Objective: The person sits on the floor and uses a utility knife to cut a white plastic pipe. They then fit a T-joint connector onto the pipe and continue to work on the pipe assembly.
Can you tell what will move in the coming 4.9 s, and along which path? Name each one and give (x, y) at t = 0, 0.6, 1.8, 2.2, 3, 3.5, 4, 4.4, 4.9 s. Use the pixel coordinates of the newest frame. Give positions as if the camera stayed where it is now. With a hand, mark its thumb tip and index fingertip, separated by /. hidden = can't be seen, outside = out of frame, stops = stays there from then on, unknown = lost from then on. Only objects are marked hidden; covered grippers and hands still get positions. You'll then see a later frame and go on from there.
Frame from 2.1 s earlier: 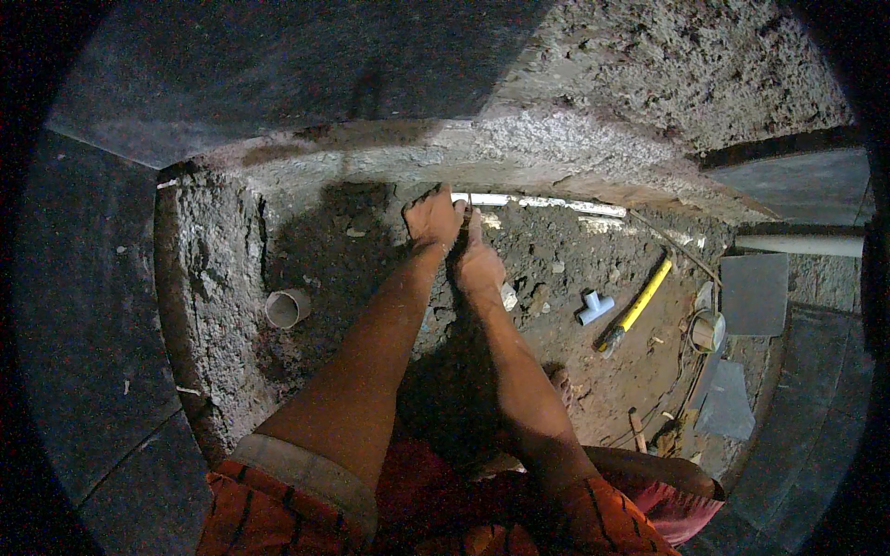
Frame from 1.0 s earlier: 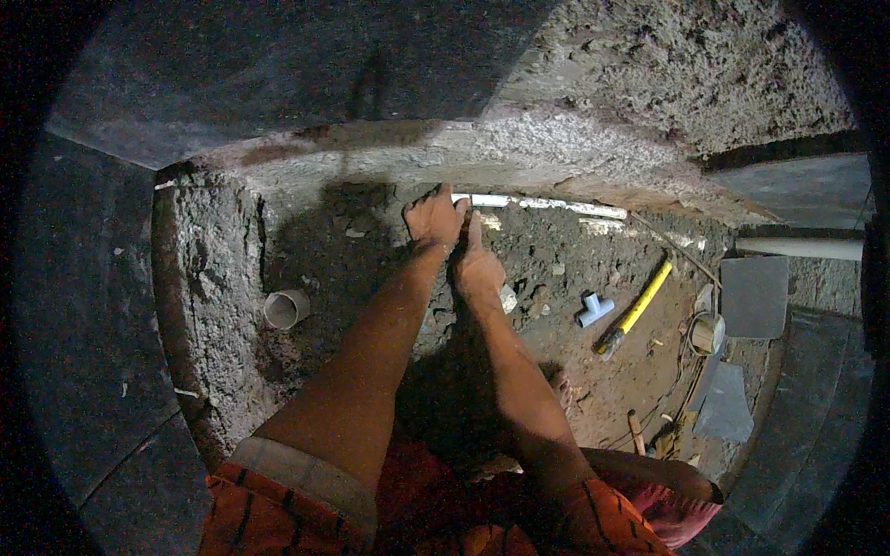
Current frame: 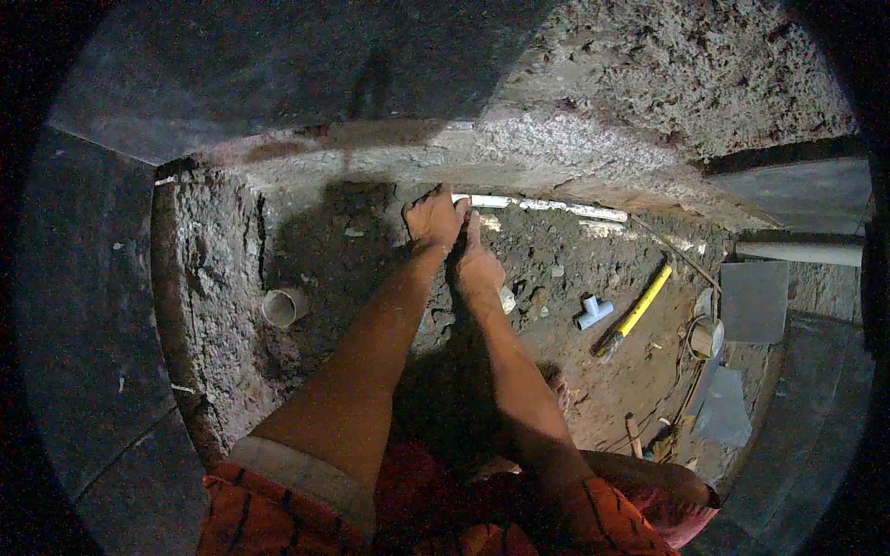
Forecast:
thin hacksaw blade: (470, 211) (472, 211) (469, 211) (472, 208) (467, 229) (462, 235) (468, 239) stops
left hand: (465, 203)/(444, 193) (465, 204)/(442, 192) (463, 206)/(442, 193) (456, 208)/(448, 195) (468, 209)/(456, 208) (467, 214)/(457, 220) (475, 224)/(468, 227) stops
right hand: (456, 247)/(476, 212) (457, 251)/(474, 213) (454, 248)/(476, 213) (457, 241)/(480, 208) (455, 254)/(468, 231) (449, 258)/(449, 261) stops

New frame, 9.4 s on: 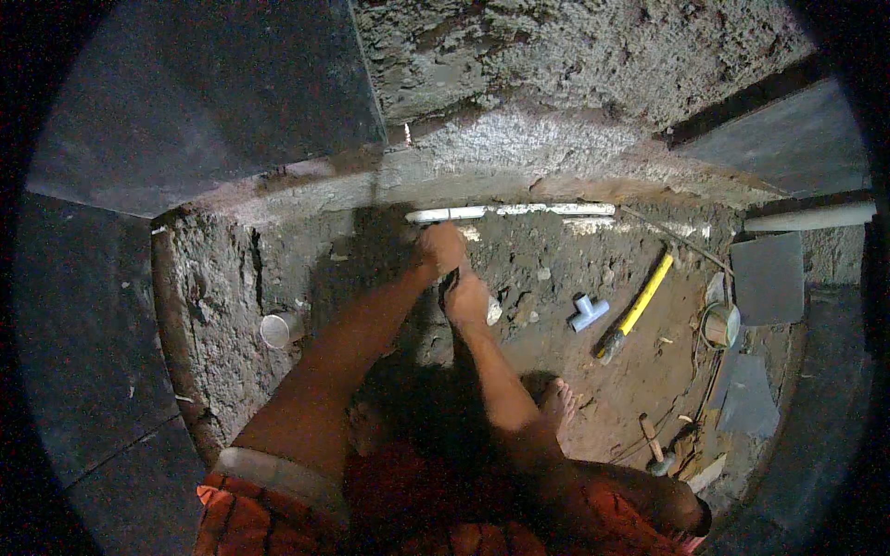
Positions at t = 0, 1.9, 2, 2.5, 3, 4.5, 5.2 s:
thin hacksaw blade: (455, 256) (473, 256) (456, 256) (457, 260) (453, 259) (488, 242) (451, 258)
left hand: (456, 237)/(450, 244) (474, 236)/(468, 241) (457, 234)/(450, 236) (454, 239)/(449, 242) (454, 237)/(448, 239) (450, 224)/(446, 228) (458, 242)/(455, 244)

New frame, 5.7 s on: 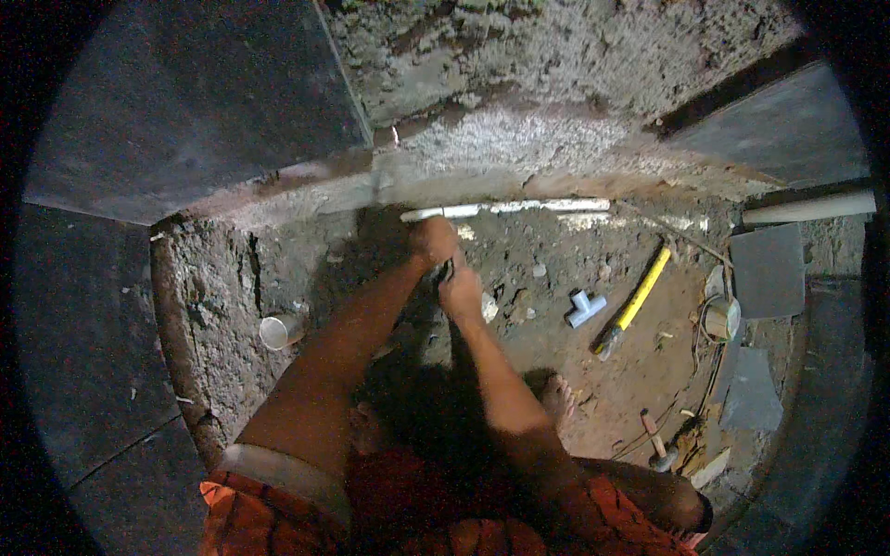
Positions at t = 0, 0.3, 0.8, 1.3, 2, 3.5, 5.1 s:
thin hacksaw blade: (449, 253) (449, 256) (443, 248) (451, 258) (452, 268) (443, 270) (466, 277)

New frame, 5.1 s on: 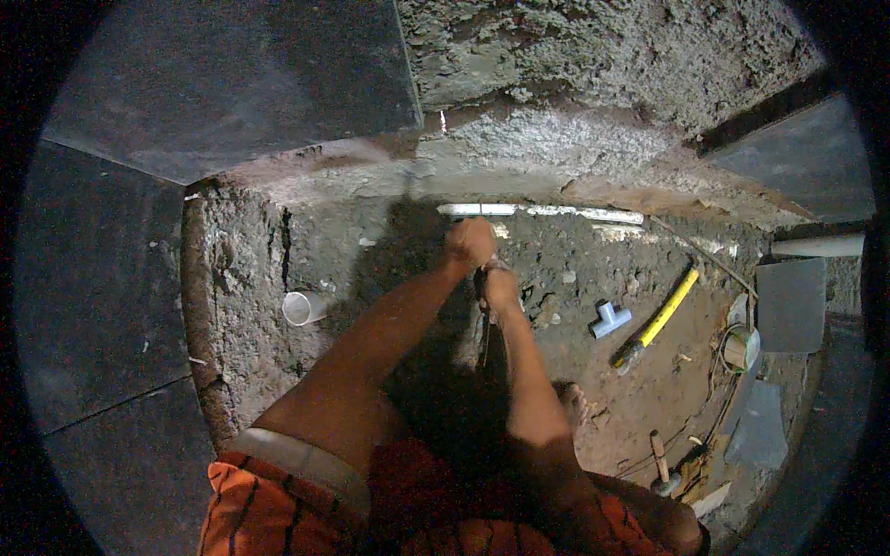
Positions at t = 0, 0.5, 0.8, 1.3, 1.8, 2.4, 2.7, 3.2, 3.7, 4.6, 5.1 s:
thin hacksaw blade: (485, 281) (484, 292) (464, 283) (467, 294) (467, 294) (488, 290) (477, 292) (472, 292) (456, 281) (470, 291) (466, 278)
left hand: (489, 242)/(483, 239) (487, 259)/(487, 250) (443, 235)/(448, 241) (467, 257)/(460, 263) (465, 257)/(460, 257) (491, 249)/(484, 253) (481, 251)/(473, 257) (470, 244)/(463, 252) (451, 243)/(447, 248) (455, 225)/(450, 227) (469, 242)/(463, 242)
right hand: (472, 270)/(476, 274) (470, 287)/(475, 291) (449, 276)/(447, 279) (453, 283)/(456, 288) (461, 272)/(458, 283) (481, 271)/(478, 285) (475, 268)/(470, 283) (464, 271)/(456, 282) (445, 274)/(443, 284) (463, 272)/(460, 280) (458, 262)/(450, 277)

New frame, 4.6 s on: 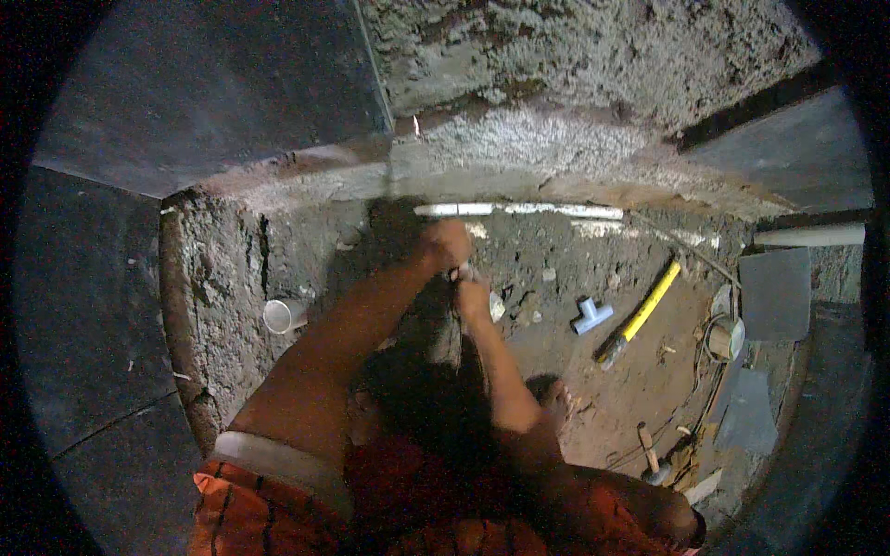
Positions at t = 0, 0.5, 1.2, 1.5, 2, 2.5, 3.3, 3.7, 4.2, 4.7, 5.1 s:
thin hacksaw blade: (460, 281) (455, 268) (461, 280) (443, 277) (468, 276) (462, 273) (442, 282) (453, 276) (465, 281) (463, 279) (447, 274)
left hand: (444, 212)/(439, 214) (458, 231)/(452, 230) (458, 246)/(454, 244) (441, 234)/(435, 233) (468, 239)/(465, 233) (465, 241)/(460, 238) (439, 238)/(433, 238) (451, 240)/(447, 237) (461, 247)/(454, 245) (470, 243)/(460, 246) (450, 236)/(445, 233)
right hand: (453, 262)/(449, 270) (447, 253)/(439, 267) (451, 269)/(442, 276) (431, 262)/(423, 271) (458, 273)/(451, 278) (452, 273)/(443, 282) (430, 265)/(428, 273) (437, 267)/(434, 275) (458, 265)/(452, 269) (451, 270)/(446, 278) (437, 265)/(427, 269)

